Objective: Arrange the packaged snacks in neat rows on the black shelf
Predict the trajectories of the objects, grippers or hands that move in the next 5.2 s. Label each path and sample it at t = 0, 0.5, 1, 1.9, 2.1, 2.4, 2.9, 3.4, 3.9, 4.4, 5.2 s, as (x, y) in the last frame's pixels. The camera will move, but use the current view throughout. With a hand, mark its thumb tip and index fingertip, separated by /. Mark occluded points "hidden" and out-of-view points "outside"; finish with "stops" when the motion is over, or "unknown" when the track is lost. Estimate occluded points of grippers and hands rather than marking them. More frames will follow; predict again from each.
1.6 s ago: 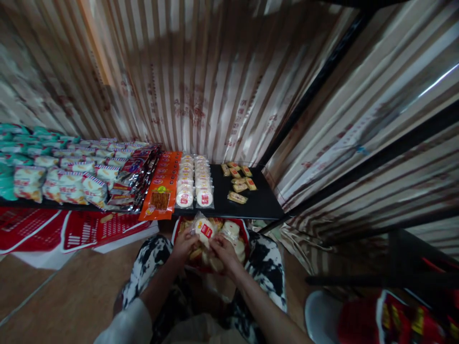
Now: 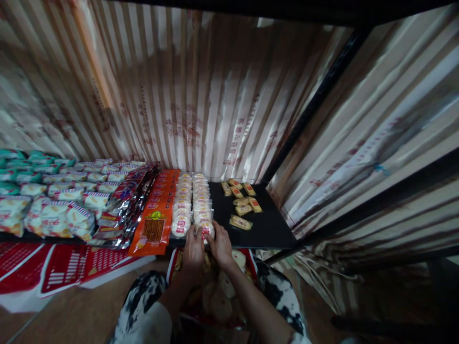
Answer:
round white cake packet with red label: hidden hidden hidden (235, 262) (233, 259) (234, 258) (242, 264) (233, 271) (209, 283) (191, 271) (205, 238)
left hand: (201, 240)/(203, 228) (200, 231)/(202, 222) (200, 229)/(201, 219) (221, 291)/(229, 285) (224, 286)/(231, 277) (231, 276)/(232, 260) (238, 277)/(240, 262) (229, 271)/(231, 262) (204, 266)/(210, 264) (190, 275)/(188, 262) (198, 239)/(194, 223)
right hand: (208, 234)/(212, 222) (208, 228)/(210, 216) (207, 227)/(211, 215) (241, 260)/(243, 255) (240, 262)/(243, 256) (239, 263)/(239, 258) (242, 273)/(242, 259) (239, 273)/(235, 260) (217, 274)/(213, 260) (199, 277)/(203, 270) (210, 237)/(212, 232)

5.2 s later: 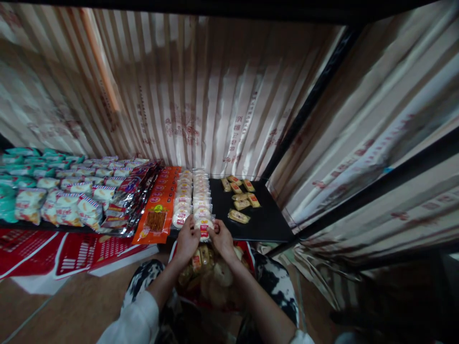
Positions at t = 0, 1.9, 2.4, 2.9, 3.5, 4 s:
round white cake packet with red label: (204, 228) (202, 218) stops
round white cake packet with red label: hidden (222, 272) (219, 269) (209, 262) (199, 256) (188, 243)
left hand: (197, 229)/(193, 215) (213, 278)/(216, 268) (217, 277)/(217, 263) (210, 274)/(212, 268) (193, 263)/(195, 255) (183, 243)/(185, 238)
right hand: (209, 228)/(211, 224) (229, 276)/(230, 265) (234, 267)/(235, 260) (219, 259)/(217, 257) (207, 258)/(208, 264) (193, 246)/(194, 236)

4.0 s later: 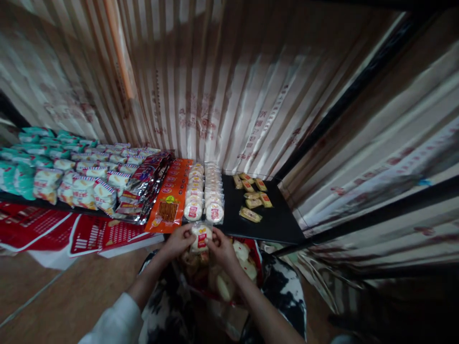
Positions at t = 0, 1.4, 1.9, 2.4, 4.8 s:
round white cake packet with red label: (201, 237) (196, 207) (197, 202) stops
left hand: (197, 236)/(198, 232) (196, 213)/(191, 200) (197, 208)/(192, 196) (198, 207)/(193, 193) (202, 259)/(202, 264)
right hand: (206, 240)/(207, 230) (213, 214)/(213, 204) (213, 214)/(213, 204) (213, 214)/(213, 203) (220, 284)/(209, 266)

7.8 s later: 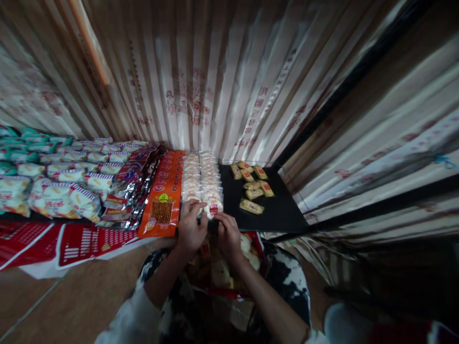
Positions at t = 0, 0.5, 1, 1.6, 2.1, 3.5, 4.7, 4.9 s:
round white cake packet with red label: hidden (217, 269) (224, 274) (214, 267) (217, 260) (204, 234) (192, 214) (192, 213)
right hand: (221, 225)/(213, 218) (231, 271)/(226, 259) unknown

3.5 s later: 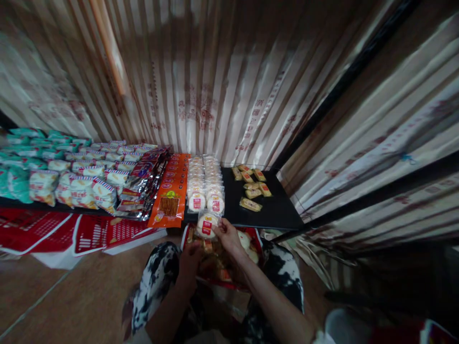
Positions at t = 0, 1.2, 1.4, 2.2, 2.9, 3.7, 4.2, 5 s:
round white cake packet with red label: (207, 226) (197, 209) stops
round white cake packet with red label: hidden hidden hidden hidden (244, 238) (237, 250) (225, 235) (218, 212)
left hand: (202, 247)/(202, 245) (200, 225)/(202, 213) (199, 225)/(202, 211) (203, 229)/(206, 217) (231, 257)/(236, 259) (228, 254)/(229, 245) (222, 242)/(216, 239) (213, 229)/(217, 216)
right hand: (211, 226)/(216, 226) (212, 214)/(211, 204) (217, 217)/(214, 208) (233, 235)/(228, 230) (244, 244)/(241, 239) (244, 245)/(240, 244) (230, 240)/(230, 236) (224, 214)/(223, 211)

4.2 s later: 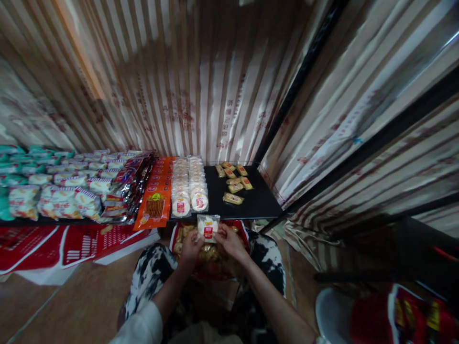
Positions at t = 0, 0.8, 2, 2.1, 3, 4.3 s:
round white cake packet with red label: (208, 228) (202, 208) stops
round white cake packet with red label: hidden hidden hidden hidden (224, 241) (181, 214)
left hand: (206, 236)/(201, 233) (198, 224)/(201, 212) (207, 232)/(211, 224) (211, 241)/(215, 234) (211, 253)/(214, 239) (184, 220)/(177, 207)
right hand: (212, 232)/(213, 229) (208, 210)/(207, 207) (230, 245)/(228, 240) (233, 253)/(231, 247) (236, 239)/(233, 239) (187, 214)/(186, 213)

